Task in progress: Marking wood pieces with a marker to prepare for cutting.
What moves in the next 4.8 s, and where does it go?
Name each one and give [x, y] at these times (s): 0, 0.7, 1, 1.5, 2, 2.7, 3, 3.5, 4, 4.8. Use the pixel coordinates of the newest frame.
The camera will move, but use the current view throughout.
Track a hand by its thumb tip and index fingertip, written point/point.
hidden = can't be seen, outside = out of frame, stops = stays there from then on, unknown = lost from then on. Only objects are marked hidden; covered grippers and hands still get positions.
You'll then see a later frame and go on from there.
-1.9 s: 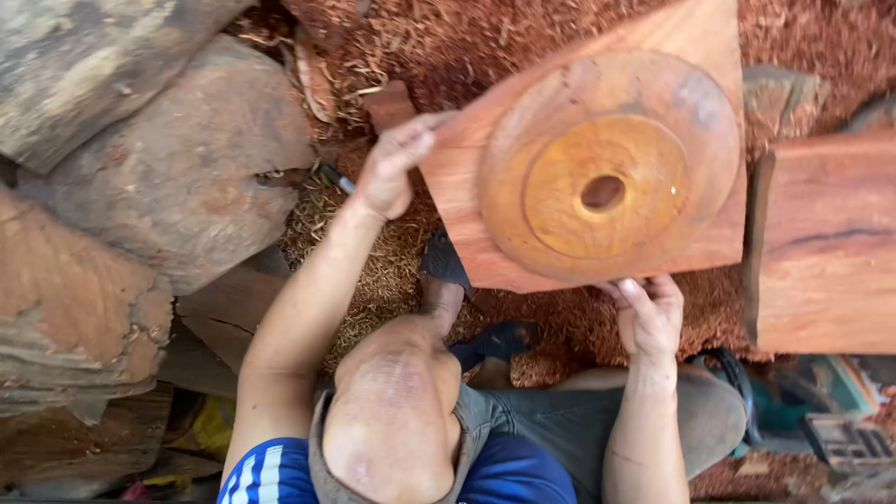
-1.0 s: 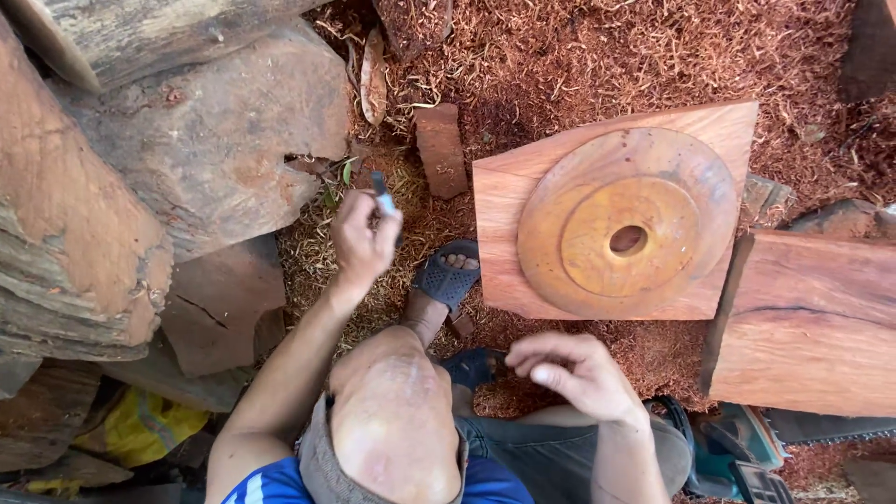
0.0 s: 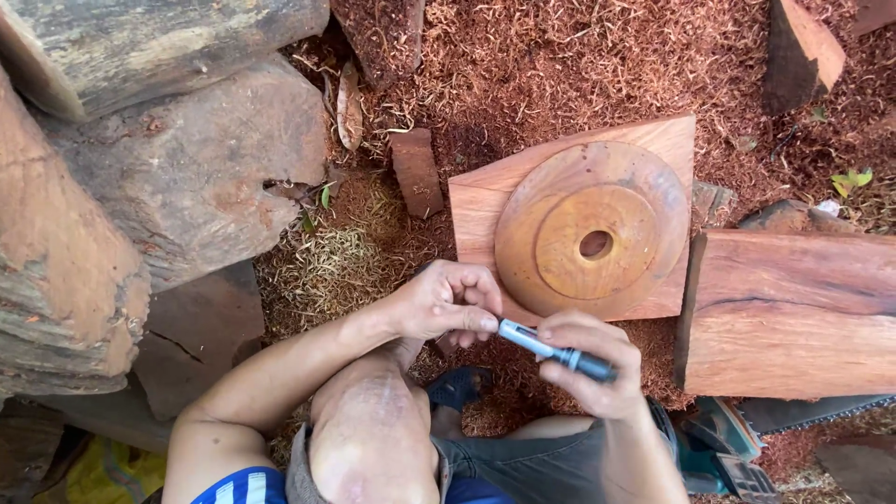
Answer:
black and light blue marker: [549, 349] [609, 195] [604, 198] [625, 284] [638, 290] [613, 322] [650, 309] [721, 272] [608, 189] [541, 229]
black marker cap: [490, 322] [511, 289] [520, 274] [536, 248] [481, 219] [378, 165] hidden hidden hidden hidden
left hand: [491, 318]/[491, 317] [589, 310]/[589, 295] [581, 306]/[583, 286] [534, 253]/[543, 239] [562, 301]/[561, 280] [359, 129]/[365, 149] [560, 307]/[561, 292] [603, 323]/[596, 300] [599, 315]/[593, 286] [594, 376]/[600, 357]
right hand: [539, 371]/[546, 333] [619, 192]/[628, 176] [613, 198]/[623, 183] [663, 292]/[654, 276] [588, 283]/[581, 269] [593, 328]/[575, 327] [638, 331]/[651, 283] [760, 301]/[724, 228] [611, 166]/[630, 178] [547, 224]/[562, 225]

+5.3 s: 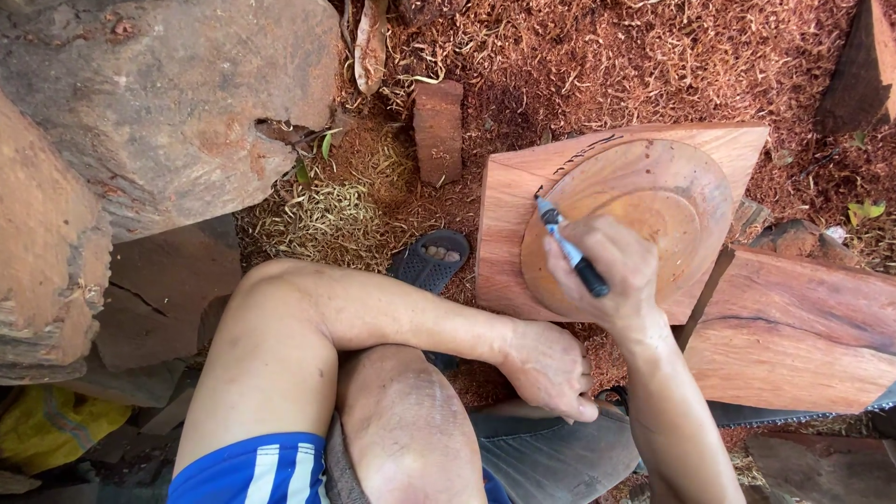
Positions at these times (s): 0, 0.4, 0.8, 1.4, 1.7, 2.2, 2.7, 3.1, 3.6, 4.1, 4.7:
black and light blue marker: [571, 248] [568, 251] [559, 309] [552, 268] [553, 310] [574, 331] [587, 331] [622, 341] [797, 294] [666, 202] [677, 207]
left hand: [572, 415]/[573, 394] [564, 433]/[565, 401] [520, 452]/[515, 427] [507, 438]/[491, 415] [507, 438]/[492, 416] [506, 439]/[493, 417] [501, 439]/[500, 418] [501, 439]/[494, 416] [538, 412]/[517, 394] [538, 413]/[517, 391] [538, 405]/[518, 387]
right hand: [554, 233]/[568, 233] [548, 241]/[563, 238] [545, 304]/[551, 293] [533, 262]/[546, 251] [536, 304]/[542, 295] [558, 330]/[561, 317] [573, 335]/[570, 321] [607, 349]/[604, 334] [768, 287]/[781, 279] [649, 191]/[664, 192] [663, 199]/[679, 199]

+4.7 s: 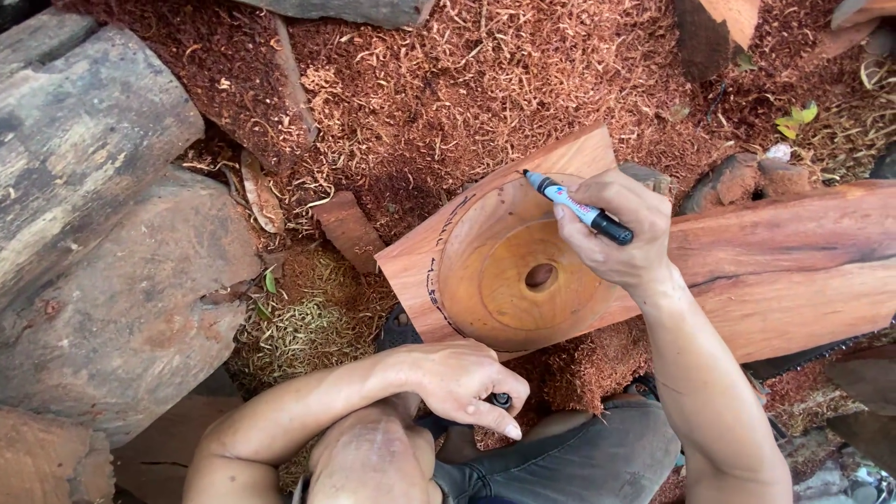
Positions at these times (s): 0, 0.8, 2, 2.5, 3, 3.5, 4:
black and light blue marker: [577, 207] [608, 208] [649, 236] [689, 308] [655, 290] [604, 343] [633, 330]
left hand: [512, 439]/[497, 419] [516, 434]/[499, 413] [517, 426]/[501, 409] [516, 420]/[497, 405] [518, 419]/[499, 405] [515, 420]/[496, 407] [510, 425]/[495, 409]
right hand: [562, 203]/[575, 201] [591, 198]/[608, 198] [636, 225]/[645, 223] [682, 293]/[695, 290] [645, 283]/[665, 278] [593, 335]/[609, 330] [616, 314]/[628, 322]

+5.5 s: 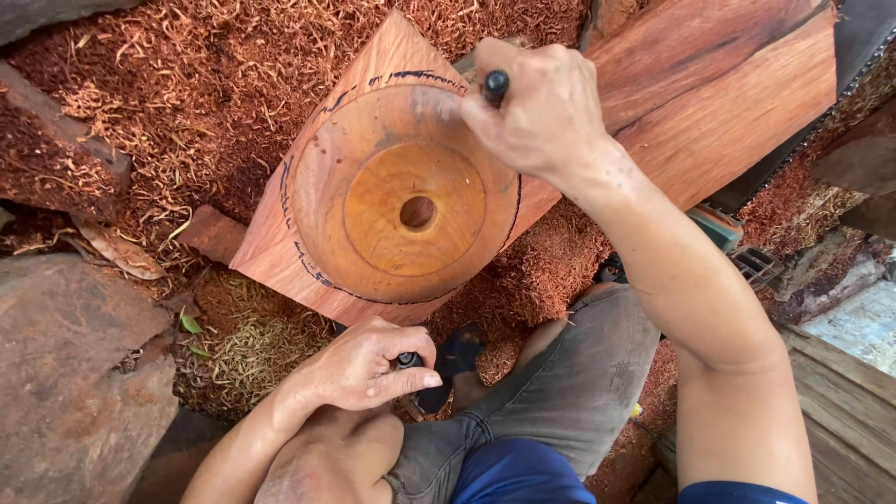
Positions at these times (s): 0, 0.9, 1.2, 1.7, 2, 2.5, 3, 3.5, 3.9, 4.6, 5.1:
black and light blue marker: [494, 87] [490, 228] [482, 227] [479, 222] [474, 223] [594, 270] [461, 247] [455, 249] [454, 248] [566, 287] [452, 272]
black marker cap: [407, 360] [403, 348] [403, 347] [401, 347] [401, 345] [356, 336] [361, 337] [364, 338] [364, 338] [315, 319] [207, 322]
left hand: [436, 381]/[426, 371] [433, 370]/[420, 359] [434, 368]/[421, 357] [432, 366]/[419, 357] [431, 366]/[419, 355] [389, 349]/[382, 345] [394, 350]/[385, 343] [396, 352]/[387, 345] [396, 351]/[387, 346] [349, 330]/[351, 329] [219, 322]/[251, 316]
right hand: [493, 81]/[505, 98] [477, 216]/[487, 212] [464, 215]/[477, 211] [461, 210]/[474, 207] [456, 210]/[468, 208] [596, 261]/[599, 259] [447, 236]/[457, 230] [439, 236]/[450, 230] [437, 234]/[448, 231] [574, 281]/[577, 274] [438, 266]/[450, 260]

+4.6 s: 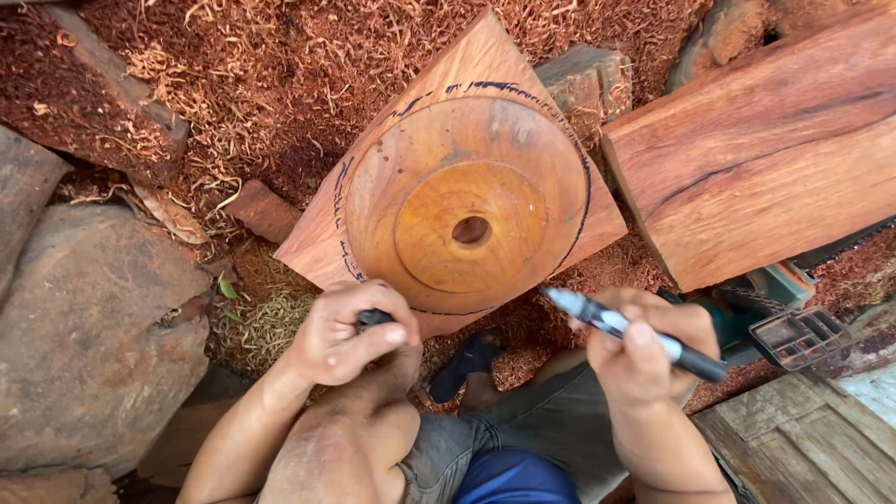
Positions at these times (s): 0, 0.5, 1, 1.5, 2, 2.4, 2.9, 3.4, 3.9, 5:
black and light blue marker: [633, 333] [513, 294] [520, 292] [516, 288] [515, 289] [509, 293] [585, 372] [506, 273] [505, 265] [512, 274]
black marker cap: [372, 319] [273, 307] [289, 298] [285, 299] [290, 298] [294, 299] [310, 314] [328, 316] stops
left hand: [405, 336]/[405, 334] [286, 309]/[313, 305] [305, 298]/[327, 294] [305, 301]/[326, 296] [311, 299]/[331, 297] [316, 299]/[333, 296] [299, 323]/[344, 311] [344, 322]/[370, 312] [351, 326]/[370, 318] [352, 320]/[371, 312]
right hand: [644, 330]/[647, 321] [499, 285]/[514, 282] [508, 278]/[519, 276] [501, 273]/[517, 274] [501, 274]/[515, 276] [496, 276]/[510, 281] [582, 374]/[590, 357] [498, 260]/[510, 259] [494, 251]/[510, 254] [505, 260]/[524, 263]

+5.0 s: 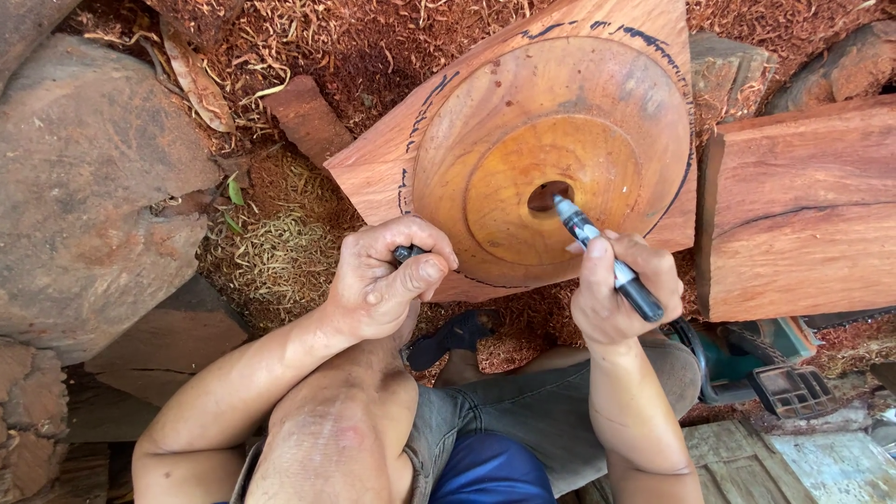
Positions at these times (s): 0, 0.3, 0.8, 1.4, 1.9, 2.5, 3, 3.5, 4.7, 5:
round wooden disc with center hole: [552, 167] [552, 167] [552, 167] [552, 167] [552, 167] [552, 167] [552, 167] [516, 173] outside outside
black and light blue marker: [606, 258] [599, 252] [605, 253] [691, 339] [555, 372] [529, 357] [584, 284] [813, 224] [733, 206] [740, 208]
black marker cap: [409, 255] [407, 252] [408, 254] [405, 243] [455, 278] [477, 298] [514, 268] [849, 162] [801, 174] [807, 175]
left hand: [439, 264]/[447, 262] [439, 263]/[450, 259] [441, 266]/[449, 263] [428, 251]/[448, 251] [444, 268]/[472, 281] [479, 304]/[487, 298] [526, 322]/[541, 245] [500, 281]/[555, 223] outside outside
right hand: [605, 241]/[620, 248] [587, 231]/[604, 240] [596, 229]/[612, 244] [712, 341]/[723, 336] [532, 373]/[556, 358] [514, 357]/[540, 343] [596, 272]/[586, 271] [805, 231]/[803, 214] [675, 189]/[713, 196] [678, 191]/[716, 198]

